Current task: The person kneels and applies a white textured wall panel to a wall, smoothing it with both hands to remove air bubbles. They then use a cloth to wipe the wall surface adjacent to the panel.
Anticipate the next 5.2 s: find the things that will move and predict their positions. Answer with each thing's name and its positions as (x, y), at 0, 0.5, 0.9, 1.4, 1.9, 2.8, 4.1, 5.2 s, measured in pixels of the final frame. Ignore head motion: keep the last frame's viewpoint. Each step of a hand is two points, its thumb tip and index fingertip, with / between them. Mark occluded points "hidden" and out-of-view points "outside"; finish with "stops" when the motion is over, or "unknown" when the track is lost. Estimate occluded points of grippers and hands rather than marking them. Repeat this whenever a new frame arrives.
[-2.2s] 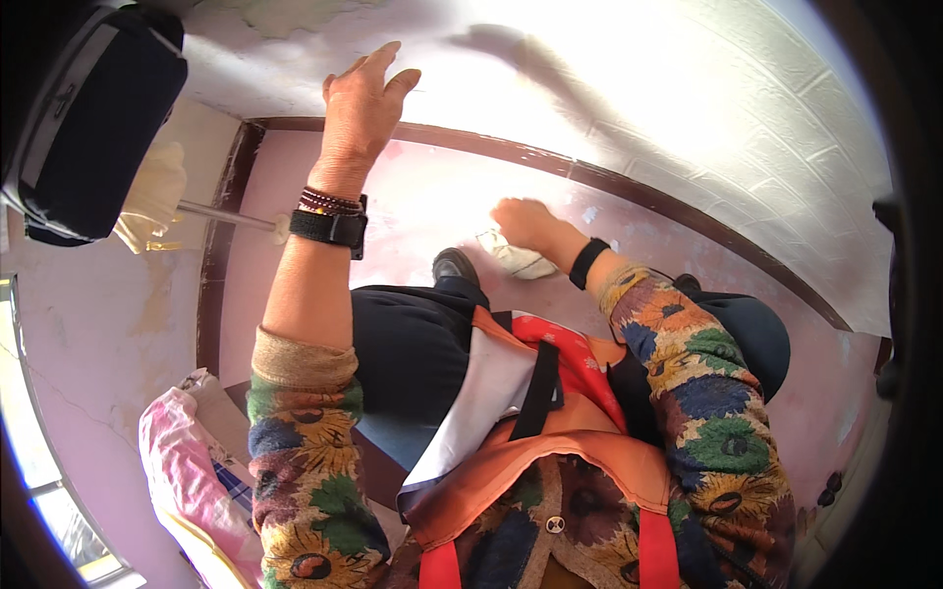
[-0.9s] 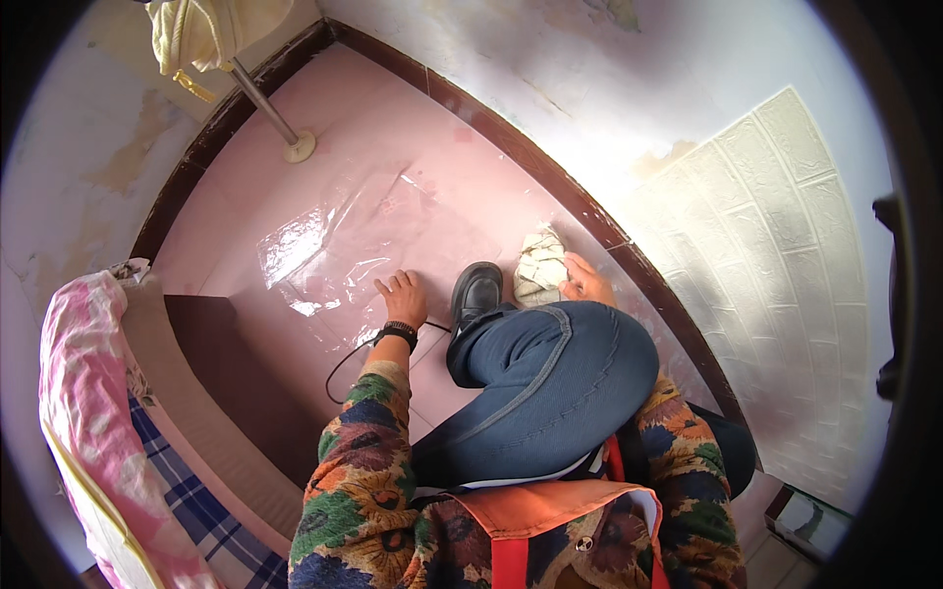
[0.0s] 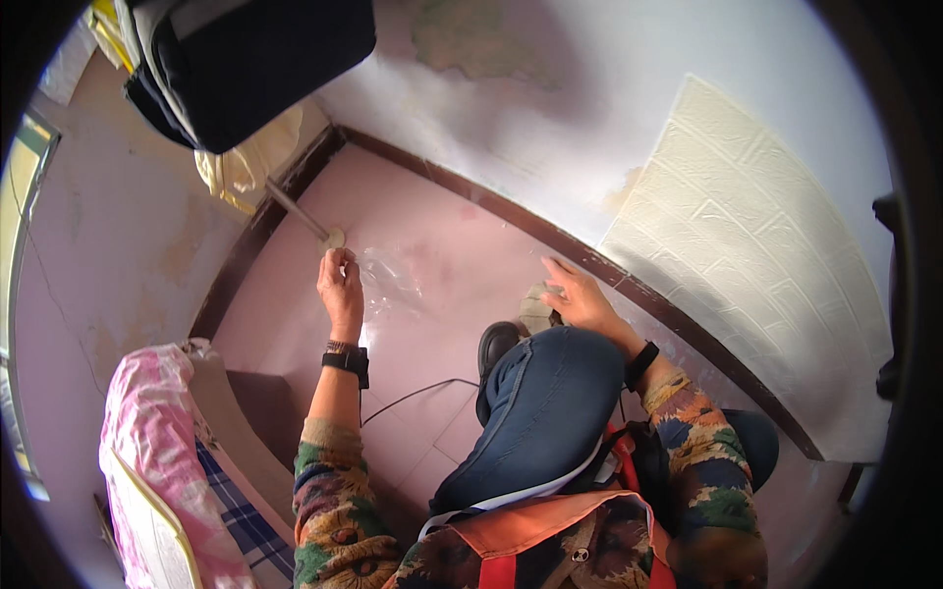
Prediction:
clear plastic backing film: (380, 280) (566, 239) (772, 299) (800, 440) (772, 475) hidden hidden hidden
left hand: (351, 263)/(349, 263) (600, 215)/(592, 214) (674, 231)/(679, 216) (667, 226)/(677, 221) (669, 209)/(675, 202) (589, 216)/(582, 182) (107, 273)/(108, 256) (66, 298)/(82, 224)
right hand: (544, 298)/(542, 258) (577, 242)/(591, 174) (827, 315)/(824, 309) (813, 472)/(813, 476) (842, 449)/(844, 457) (827, 349)/(830, 294) (808, 331)/(803, 296) (875, 336)/(871, 288)

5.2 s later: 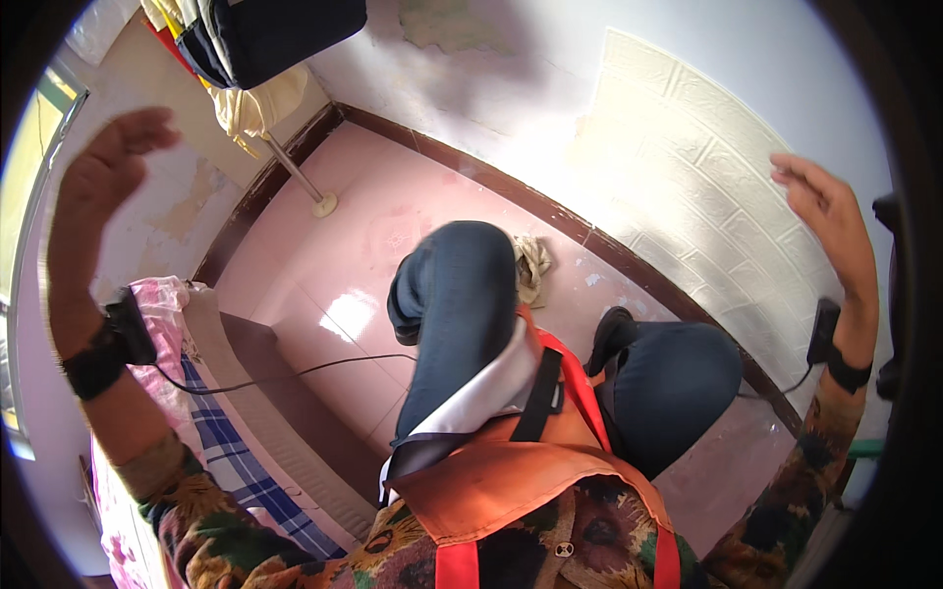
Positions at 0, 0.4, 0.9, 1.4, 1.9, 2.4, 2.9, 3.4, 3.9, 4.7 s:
beige cleaning cloth: (530, 268) (530, 268) (530, 268) (530, 268) (520, 283) (458, 213) (450, 190) (434, 181) (399, 153) (399, 112)
left hand: (147, 161)/(168, 118) outside (515, 151)/(511, 136) (492, 161)/(487, 146) (428, 133)/(429, 122) (390, 212)/(396, 163) (444, 178)/(433, 165) (425, 158)/(415, 160) (387, 146)/(368, 138) (384, 103)/(385, 100)
right hand: (787, 188)/(776, 161) (705, 141)/(680, 104) (577, 179)/(572, 161) (534, 238)/(533, 235) (546, 291)/(537, 290) (480, 216)/(470, 214) (492, 179)/(477, 155) (532, 190)/(521, 164) (525, 191)/(509, 164) (538, 191)/(527, 173)

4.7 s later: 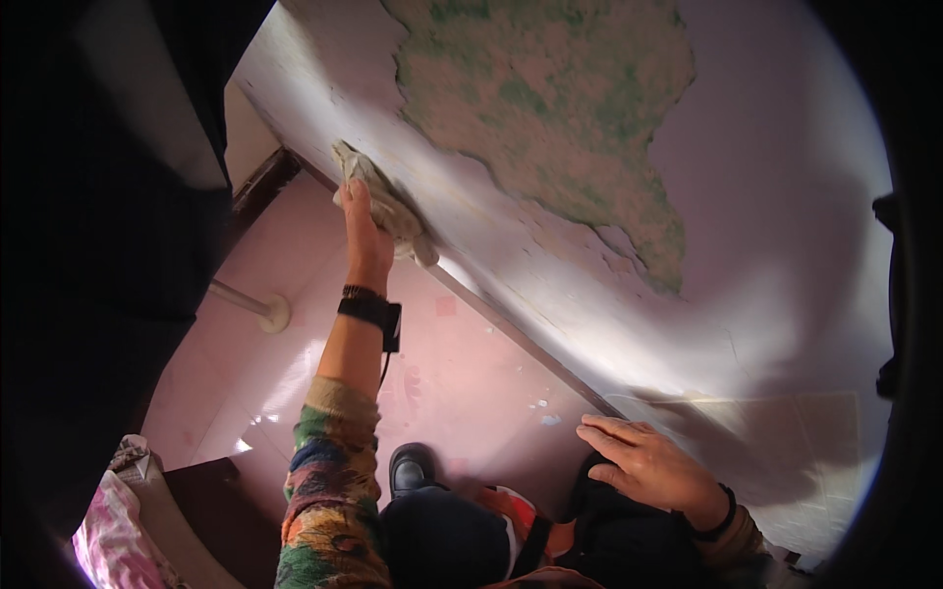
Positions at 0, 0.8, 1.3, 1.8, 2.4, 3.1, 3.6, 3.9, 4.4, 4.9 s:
beige cleaning cloth: (386, 206) (371, 197) (406, 209) (399, 217) (428, 243) (385, 212) (510, 268) (480, 259) (531, 304) (543, 293)
left hand: (362, 190)/(365, 175) (358, 163)/(353, 157) (397, 180)/(386, 169) (439, 207)/(428, 189) (428, 208)/(421, 189) (353, 163)/(343, 156) (512, 279)/(501, 249) (475, 242)/(459, 219) (496, 276)/(485, 240) (511, 264)/(502, 236)
right hand: (592, 477)/(585, 435) (591, 476)/(583, 438) (588, 473)/(578, 442) (582, 477)/(573, 448) (576, 473)/(567, 442) (588, 471)/(582, 443) (580, 469)/(573, 442) stops

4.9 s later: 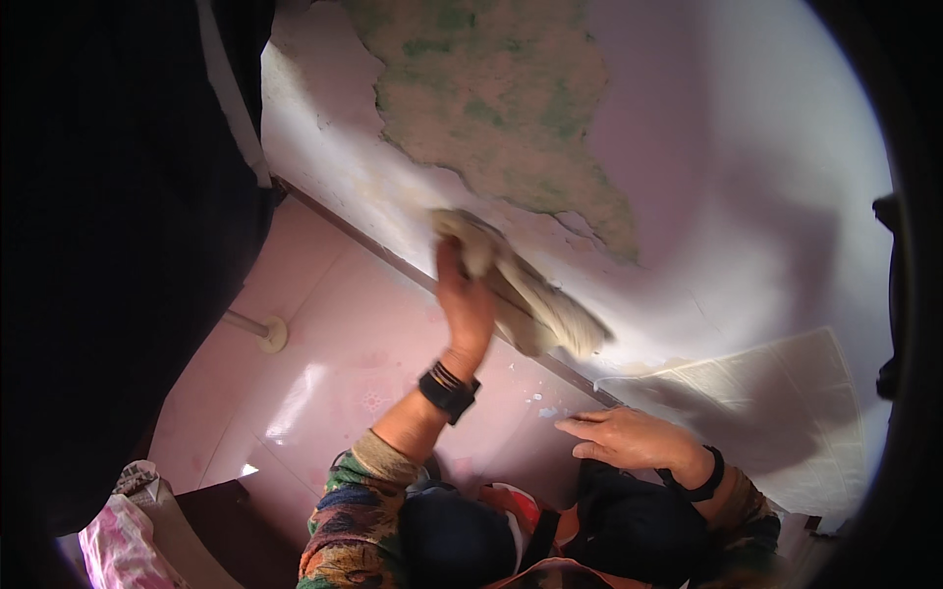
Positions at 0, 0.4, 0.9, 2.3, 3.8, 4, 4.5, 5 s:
beige cleaning cloth: (516, 287) (504, 311) (352, 246) (392, 279) (503, 357) (469, 349) (513, 379) (521, 352)
left hand: (484, 264)/(472, 240) (489, 300)/(475, 281) (365, 252)/(358, 232) (370, 241)/(362, 226) (491, 338)/(482, 329) (447, 323)/(441, 308) (500, 340)/(478, 319) (508, 334)/(499, 326)
right hand: (576, 454)/(563, 426) (581, 454)/(567, 424) (590, 445)/(580, 417) (586, 440)/(576, 413) (584, 460)/(573, 434) (592, 453)/(584, 423) (598, 457)/(590, 425) (610, 493)/(603, 460)

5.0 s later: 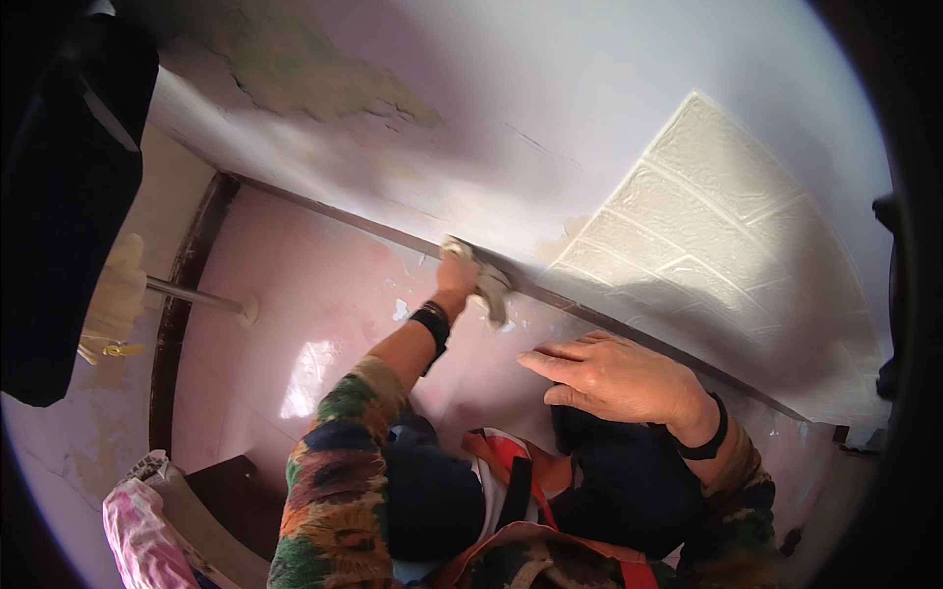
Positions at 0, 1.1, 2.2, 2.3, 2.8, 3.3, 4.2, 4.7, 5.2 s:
beige cleaning cloth: (483, 280) (508, 305) (459, 295) (435, 283) (520, 326) (401, 251) (396, 267) (338, 230) (383, 266)
left hand: (466, 264)/(457, 258) (505, 282)/(506, 282) (441, 259)/(432, 272) (409, 251)/(410, 269) (525, 292)/(505, 287) (395, 229)/(385, 237) (382, 230)/(377, 233) (327, 214)/(319, 218) (370, 230)/(366, 235)
right hand: (551, 398)/(535, 359) (565, 413)/(543, 371) (570, 407)/(556, 367) (568, 409)/(554, 371) (562, 407)/(542, 367) (553, 396)/(539, 361) (548, 363)/(531, 328) (536, 349)/(525, 321) (540, 351)/(523, 316)

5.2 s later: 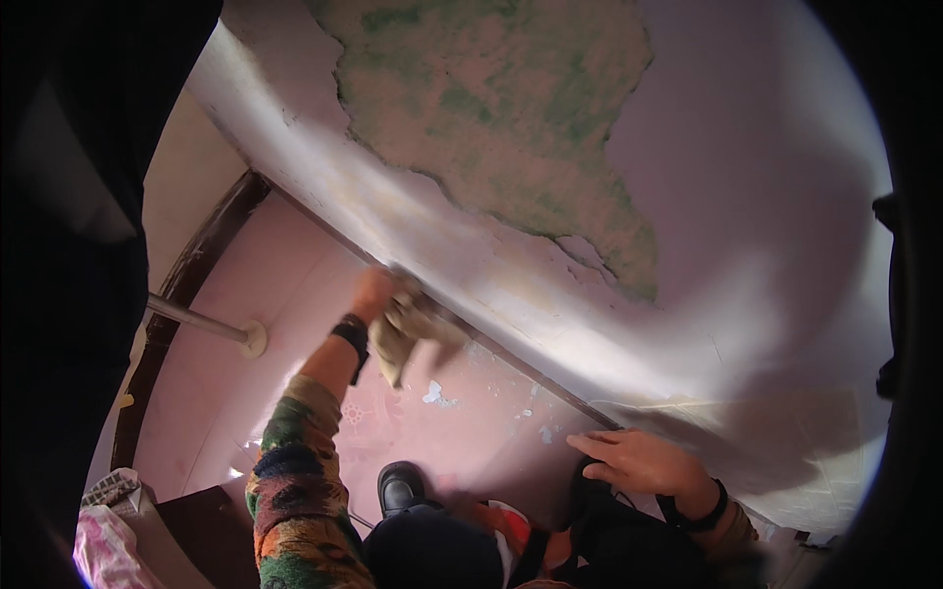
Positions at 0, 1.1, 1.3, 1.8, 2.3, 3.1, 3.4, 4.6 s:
beige cleaning cloth: (407, 324) (489, 355) (488, 377) (528, 387) (457, 263) (435, 156) (495, 183) (457, 137)
left hand: (401, 283)/(394, 285) (483, 344)/(473, 329) (492, 351)/(466, 322) (530, 354)/(488, 307) (386, 199)/(384, 179) (375, 68)/(325, 71) (470, 121)/(424, 86) (435, 89)/(404, 61)
right hand: (585, 475)/(573, 438) (596, 489)/(589, 450) (634, 505)/(640, 467) outside outside outside/(618, 587) outside/(617, 587) outside/(625, 586)

